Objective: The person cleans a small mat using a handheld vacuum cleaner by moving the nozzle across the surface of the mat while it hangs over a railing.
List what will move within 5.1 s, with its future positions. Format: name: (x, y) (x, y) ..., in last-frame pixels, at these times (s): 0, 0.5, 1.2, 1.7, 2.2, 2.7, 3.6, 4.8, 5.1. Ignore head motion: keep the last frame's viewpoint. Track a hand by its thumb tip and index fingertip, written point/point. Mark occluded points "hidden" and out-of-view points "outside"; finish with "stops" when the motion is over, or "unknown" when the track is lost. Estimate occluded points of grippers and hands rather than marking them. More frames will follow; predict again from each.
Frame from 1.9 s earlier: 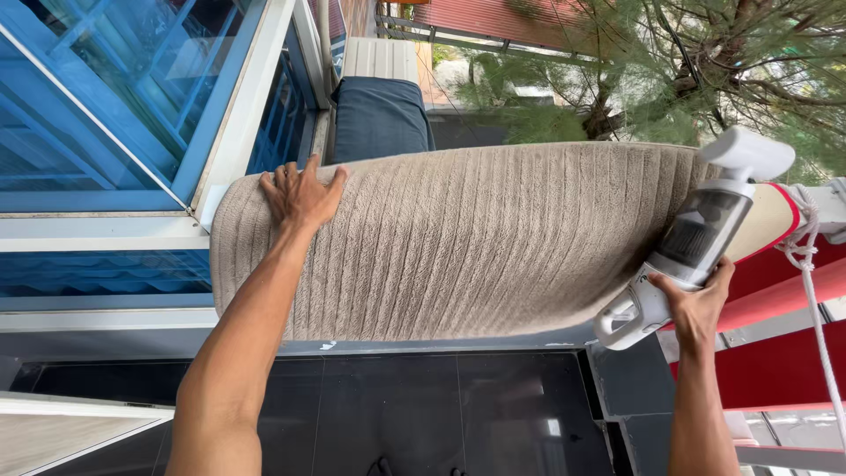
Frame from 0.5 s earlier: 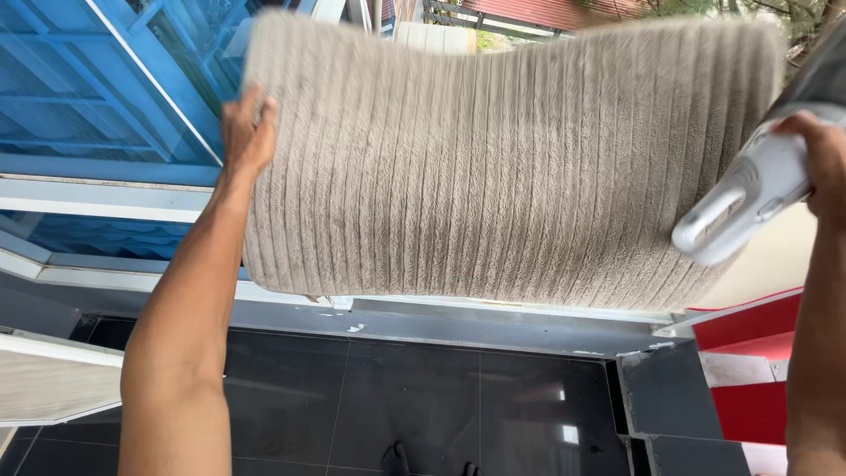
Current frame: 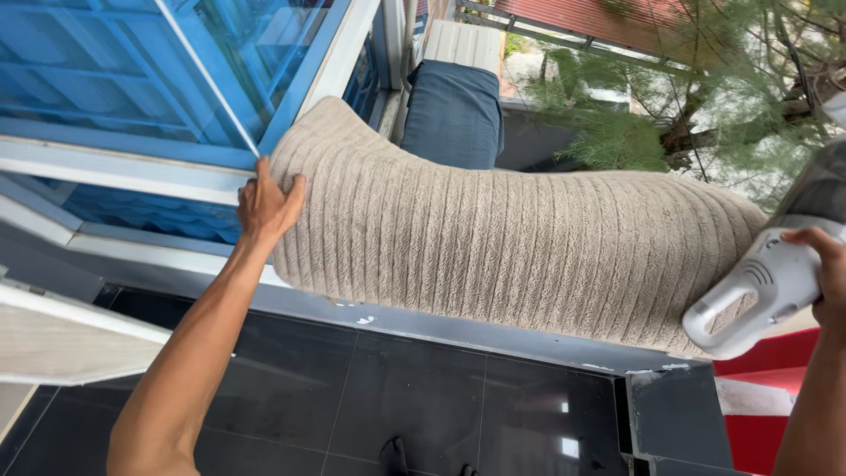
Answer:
beige ribbed mat: (509, 245) (523, 240) (548, 243) (554, 233) (519, 219) (503, 224) (492, 216) (518, 219) (505, 233)
white handheld vacuum cleaner: (800, 245) (792, 253) (768, 270) (771, 276) (729, 198) (452, 197) (376, 172) (683, 240) (486, 214)
left hand: (300, 180)/(264, 156) (292, 123)/(293, 118) (319, 129)/(317, 113) (348, 133)/(335, 126) (314, 183)/(284, 168) (316, 191)/(302, 170) (317, 201)/(312, 182) (304, 195)/(297, 195) (298, 196)/(291, 192)
right hand: (786, 236)/(773, 243) (775, 225)/(777, 228) (755, 223)/(771, 214) (749, 232)/(780, 206) (657, 236)/(692, 144) (467, 228)/(439, 152) (400, 216)/(344, 149) (695, 293)/(625, 204) (503, 265)/(452, 177)

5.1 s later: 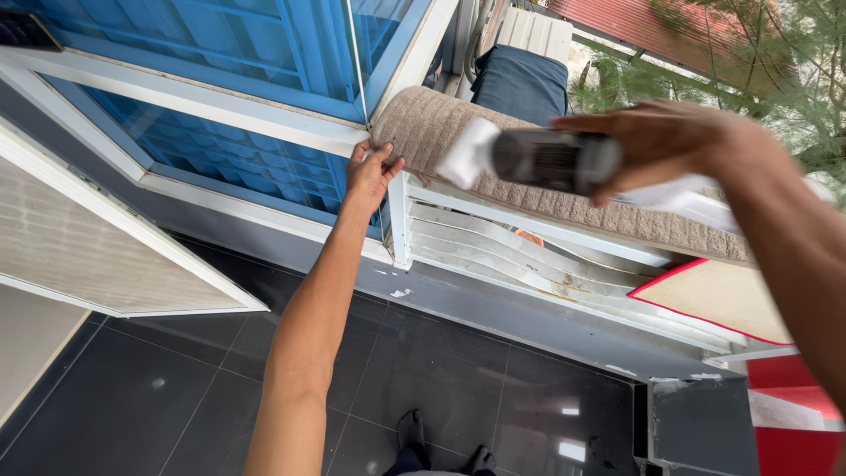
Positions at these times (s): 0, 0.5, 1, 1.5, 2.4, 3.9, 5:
beige ribbed mat: (582, 201) (604, 202) (596, 207) (573, 183) (611, 200) (570, 168) (598, 198)
white handheld vacuum cleaner: (595, 161) (483, 138) (575, 181) (690, 217) (476, 149) (730, 229) (580, 168)
left hand: (389, 145)/(381, 141) (373, 143)/(386, 149) (370, 141)/(381, 142) (374, 139)/(376, 142) (369, 154)/(387, 154) (480, 179)/(475, 180) (455, 180)/(491, 188)
right hand: (607, 209)/(563, 127) (500, 179)/(458, 110) (592, 223)/(541, 151) (702, 265)/(651, 178) (497, 186)/(451, 115) (750, 280)/(697, 192) (586, 212)/(559, 131)

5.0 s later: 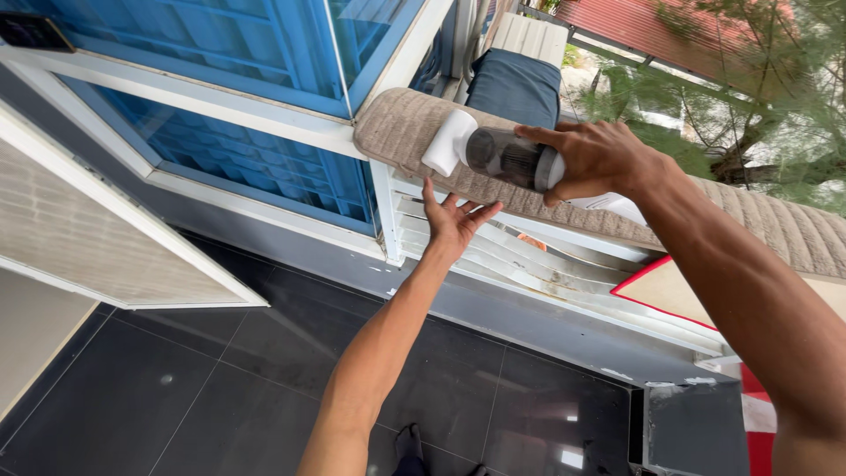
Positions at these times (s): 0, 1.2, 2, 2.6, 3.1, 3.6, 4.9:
beige ribbed mat: (568, 198) (575, 178) (558, 191) (557, 181) (567, 182) (566, 181) (588, 185)
white handheld vacuum cleaner: (545, 168) (739, 217) (627, 192) (717, 227) (829, 259) (788, 241) outside
left hand: (430, 181)/(467, 190) (513, 199)/(513, 202) (508, 205)/(509, 209) (507, 207)/(505, 211) (556, 210)/(555, 214) (558, 215)/(565, 219) (625, 219)/(611, 218)
right hand: (551, 210)/(525, 132) (752, 264)/(701, 180) (630, 237)/(602, 156) (738, 275)/(685, 190) outside/(789, 220) (806, 292)/(751, 206) outside

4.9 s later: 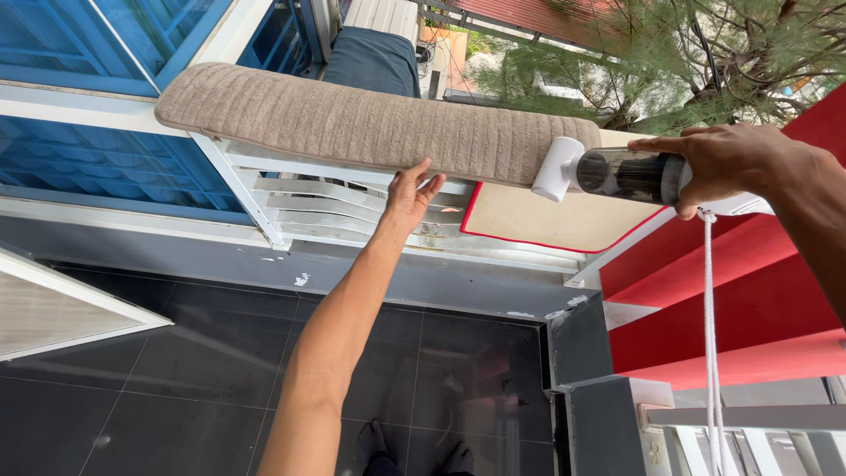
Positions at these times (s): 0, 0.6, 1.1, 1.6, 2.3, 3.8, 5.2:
white handheld vacuum cleaner: (669, 178) (709, 179) (677, 178) (723, 181) (575, 142) (567, 172) (427, 158)
left hand: (426, 159)/(423, 162) (460, 173)/(455, 172) (457, 176)/(453, 177) (455, 175)/(449, 175) (456, 181)/(457, 180) (420, 166)/(429, 173) (269, 139)/(271, 138)
right hand: (698, 221)/(641, 149) (724, 225)/(675, 145) (689, 221)/(649, 147) (732, 225)/(690, 148) (591, 181)/(549, 118) (583, 204)/(535, 145) (439, 193)/(401, 128)

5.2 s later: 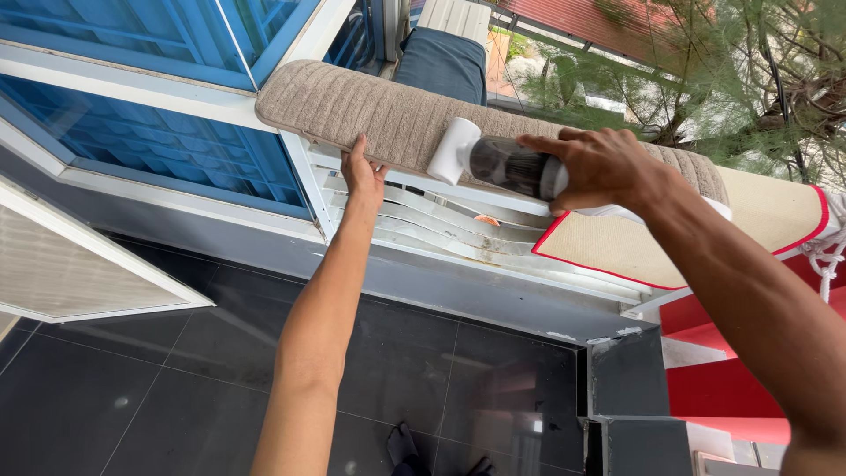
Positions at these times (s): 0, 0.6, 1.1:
beige ribbed mat: (482, 145) (482, 151) (490, 164)
white handheld vacuum cleaner: (550, 176) (546, 165) (470, 127)
left hand: (364, 137)/(360, 136) (359, 150)/(323, 138) (312, 129)/(311, 134)
right hand: (559, 212)/(524, 142) (555, 199)/(521, 131) (487, 160)/(450, 98)

